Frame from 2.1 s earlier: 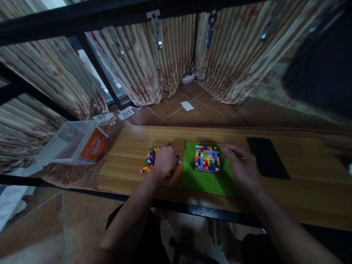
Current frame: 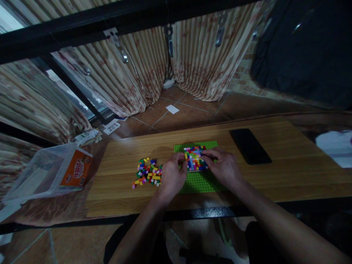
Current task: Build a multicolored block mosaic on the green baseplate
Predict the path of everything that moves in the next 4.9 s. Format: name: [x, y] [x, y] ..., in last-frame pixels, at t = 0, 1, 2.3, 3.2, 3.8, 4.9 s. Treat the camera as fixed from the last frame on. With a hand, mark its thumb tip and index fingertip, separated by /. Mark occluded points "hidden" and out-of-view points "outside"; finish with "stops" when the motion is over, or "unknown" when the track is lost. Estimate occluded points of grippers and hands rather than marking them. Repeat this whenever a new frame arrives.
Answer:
small light blue brick: hidden [163, 167] [170, 167] [191, 165] [191, 166] [203, 154]
left hand: [185, 162]/[186, 156] [185, 164]/[187, 157] [168, 166]/[171, 166] [195, 170]/[192, 167] [196, 172]/[193, 169] [187, 166]/[188, 168]
right hand: [203, 156]/[200, 155] [203, 153]/[205, 152] [205, 153]/[206, 151] [193, 171]/[187, 165] [196, 171]/[187, 170] [203, 157]/[203, 155]

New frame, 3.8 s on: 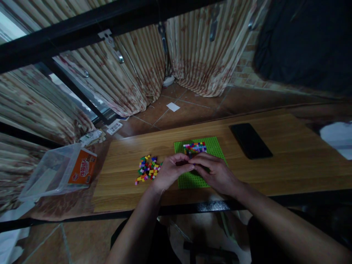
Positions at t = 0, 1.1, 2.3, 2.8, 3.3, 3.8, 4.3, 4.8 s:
small light blue brick: [190, 161] [202, 150] [204, 147] [202, 147] hidden hidden hidden hidden
small pale pink brick: hidden hidden hidden [172, 164] [172, 164] [170, 158] [189, 159] [191, 159]
left hand: [195, 167]/[192, 164] [186, 162]/[187, 164] [186, 161]/[188, 160] [171, 158]/[173, 157] [172, 166]/[174, 166] [172, 160]/[174, 161] [189, 161]/[189, 156] [190, 161]/[190, 157]
right hand: [195, 167]/[186, 165] [202, 153]/[202, 150] [203, 151]/[203, 146] [203, 151]/[203, 146] [204, 146]/[204, 145] [207, 144]/[207, 143] [193, 161]/[186, 156] [196, 157]/[191, 157]

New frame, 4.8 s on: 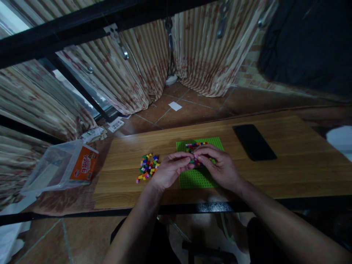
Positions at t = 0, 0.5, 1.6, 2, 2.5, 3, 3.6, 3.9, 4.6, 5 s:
small pale pink brick: [194, 159] [211, 150] [210, 149] [209, 148] [209, 148] [192, 156] [187, 152] stops
left hand: [192, 161]/[192, 156] [185, 159]/[186, 152] [186, 159]/[188, 155] [186, 160]/[188, 155] [187, 158]/[188, 155] [191, 160]/[190, 153] [189, 155]/[190, 154] [186, 156]/[189, 155] [187, 159]/[192, 158] [186, 158]/[191, 157]
right hand: [199, 157]/[194, 157] [213, 150]/[209, 149] [208, 149]/[208, 149] [208, 149]/[208, 149] [208, 150]/[208, 149] [197, 161]/[190, 157] [201, 159]/[194, 156] [206, 153]/[204, 151] [197, 156]/[197, 154] [199, 153]/[199, 150]

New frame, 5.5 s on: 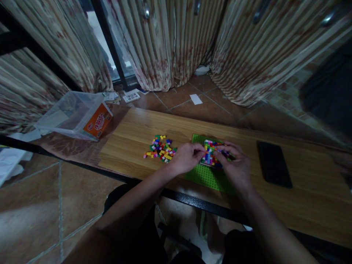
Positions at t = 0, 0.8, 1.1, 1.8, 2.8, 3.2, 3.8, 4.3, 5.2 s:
small yellow brick: hidden hidden hidden [159, 139] [203, 154] [205, 151] stops
left hand: [202, 153]/[207, 156] [199, 151]/[204, 154] [159, 133]/[164, 131] [162, 141]/[162, 139] [204, 155]/[200, 156] [205, 153]/[202, 154] [204, 152]/[201, 156] [205, 153]/[204, 155] [186, 139]/[189, 142]
right hand: [215, 151]/[216, 149] [213, 151]/[215, 149] [225, 149]/[224, 148] [225, 150]/[224, 149] [221, 152]/[217, 149] [221, 152]/[217, 150] [220, 153]/[215, 150] [217, 155]/[212, 152] [217, 159]/[207, 154]

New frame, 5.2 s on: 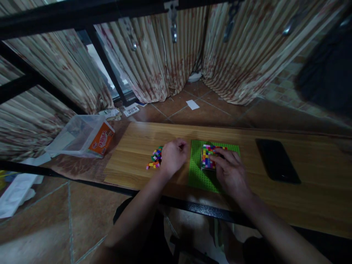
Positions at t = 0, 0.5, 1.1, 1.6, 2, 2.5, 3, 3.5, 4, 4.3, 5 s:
small yellow brick: [167, 146] [167, 146] [178, 142] [203, 153] [204, 154] [204, 155] [204, 155] [205, 152] stops
left hand: [185, 146]/[188, 149] [165, 148]/[168, 146] [178, 143]/[182, 143] [201, 157]/[206, 154] [204, 158]/[206, 148] [202, 157]/[207, 147] [200, 157]/[206, 148] [204, 157]/[208, 146] [204, 157]/[205, 145] [203, 157]/[207, 146] [170, 152]/[170, 148]
right hand: [217, 162]/[208, 158] [220, 160]/[214, 156] [226, 158]/[220, 156] [224, 158]/[217, 155] [222, 158]/[215, 156] [221, 158]/[215, 157] [221, 158]/[214, 157] [221, 158]/[214, 157] [215, 161]/[204, 156] [214, 161]/[204, 156] [213, 163]/[208, 156]

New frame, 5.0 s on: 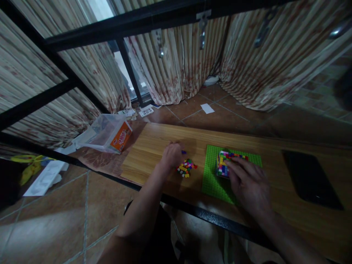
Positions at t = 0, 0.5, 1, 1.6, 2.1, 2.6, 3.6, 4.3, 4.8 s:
small dark purple brick: [184, 152] [188, 149] [227, 164] [211, 156] [216, 161] [217, 162] [221, 159] [218, 157] [219, 160]
left hand: [184, 154]/[184, 150] [187, 151]/[189, 150] [229, 167]/[231, 166] [214, 159]/[216, 157] [215, 164]/[220, 162] [216, 165]/[221, 166] [220, 161]/[223, 157] [217, 160]/[222, 158] [219, 164]/[223, 162]
right hand: [230, 171]/[225, 163] [235, 170]/[229, 165] [232, 167]/[228, 165] [251, 164]/[243, 162] [237, 166]/[234, 165] [233, 164]/[236, 162] [243, 162]/[239, 159] [246, 169]/[245, 167] [237, 166]/[240, 166]

